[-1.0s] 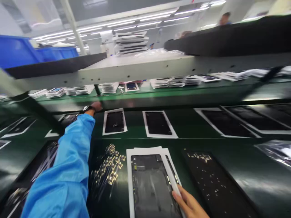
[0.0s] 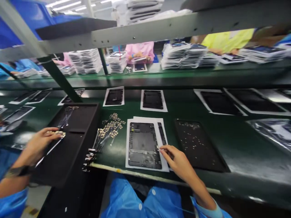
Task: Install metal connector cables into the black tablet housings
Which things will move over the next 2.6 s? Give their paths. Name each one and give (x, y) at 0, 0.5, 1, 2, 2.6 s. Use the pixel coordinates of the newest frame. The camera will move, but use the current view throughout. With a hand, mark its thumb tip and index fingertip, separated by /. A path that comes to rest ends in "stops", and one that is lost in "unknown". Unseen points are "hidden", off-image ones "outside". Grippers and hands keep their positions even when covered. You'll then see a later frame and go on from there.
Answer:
flex cable with metal connector: hidden (119, 152) (145, 143) (155, 143) (155, 144)
right hand: (162, 150)/(160, 151) (152, 155)/(152, 155) (152, 158)/(151, 157) (153, 158)/(151, 160) (152, 159)/(151, 160)

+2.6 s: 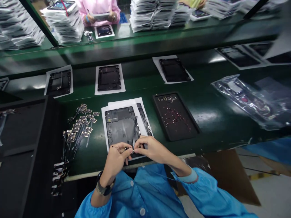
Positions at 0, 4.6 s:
black tablet housing on white sheet: (110, 78) (120, 133)
left hand: (135, 149)/(134, 149) outside
right hand: (135, 150)/(134, 152) (132, 140)/(132, 142)

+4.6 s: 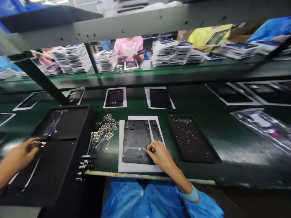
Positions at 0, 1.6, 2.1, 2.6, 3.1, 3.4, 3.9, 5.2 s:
flex cable with metal connector: hidden hidden hidden (143, 138) (145, 137) (144, 138) (145, 140) (148, 141)

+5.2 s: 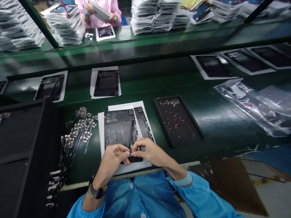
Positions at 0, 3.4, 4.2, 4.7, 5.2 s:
black tablet housing on white sheet: (107, 83) (126, 141) (124, 134) stops
flex cable with metal connector: (132, 136) hidden (65, 88) stops
left hand: (132, 151)/(130, 152) outside unknown
right hand: (130, 154)/(131, 155) (139, 154)/(139, 149) (140, 147)/(141, 150) (138, 150)/(138, 154) (133, 153)/(132, 156)

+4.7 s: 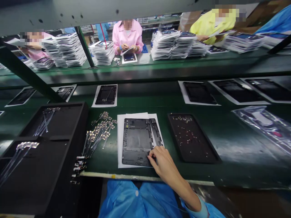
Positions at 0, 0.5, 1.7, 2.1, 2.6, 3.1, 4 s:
flex cable with metal connector: hidden (29, 177) (143, 139) (142, 140) (143, 141) (147, 144) (138, 138)
right hand: (149, 155)/(149, 158) (145, 154)/(144, 157) (144, 154)/(143, 158) (144, 155)/(144, 159) (145, 156)/(144, 160) (144, 158)/(145, 160) (158, 136)/(155, 137)

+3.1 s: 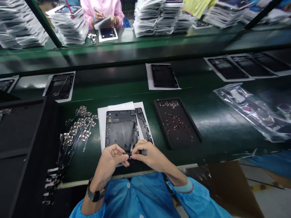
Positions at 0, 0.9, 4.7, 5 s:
black tablet housing on white sheet: (122, 132) (122, 138) (61, 88) (61, 88)
flex cable with metal connector: (133, 139) (62, 89) stops
left hand: (130, 155)/(124, 154) (110, 131)/(108, 127) unknown
right hand: (131, 156)/(131, 159) (144, 130)/(141, 131) (136, 155)/(137, 157) (131, 159)/(133, 160)

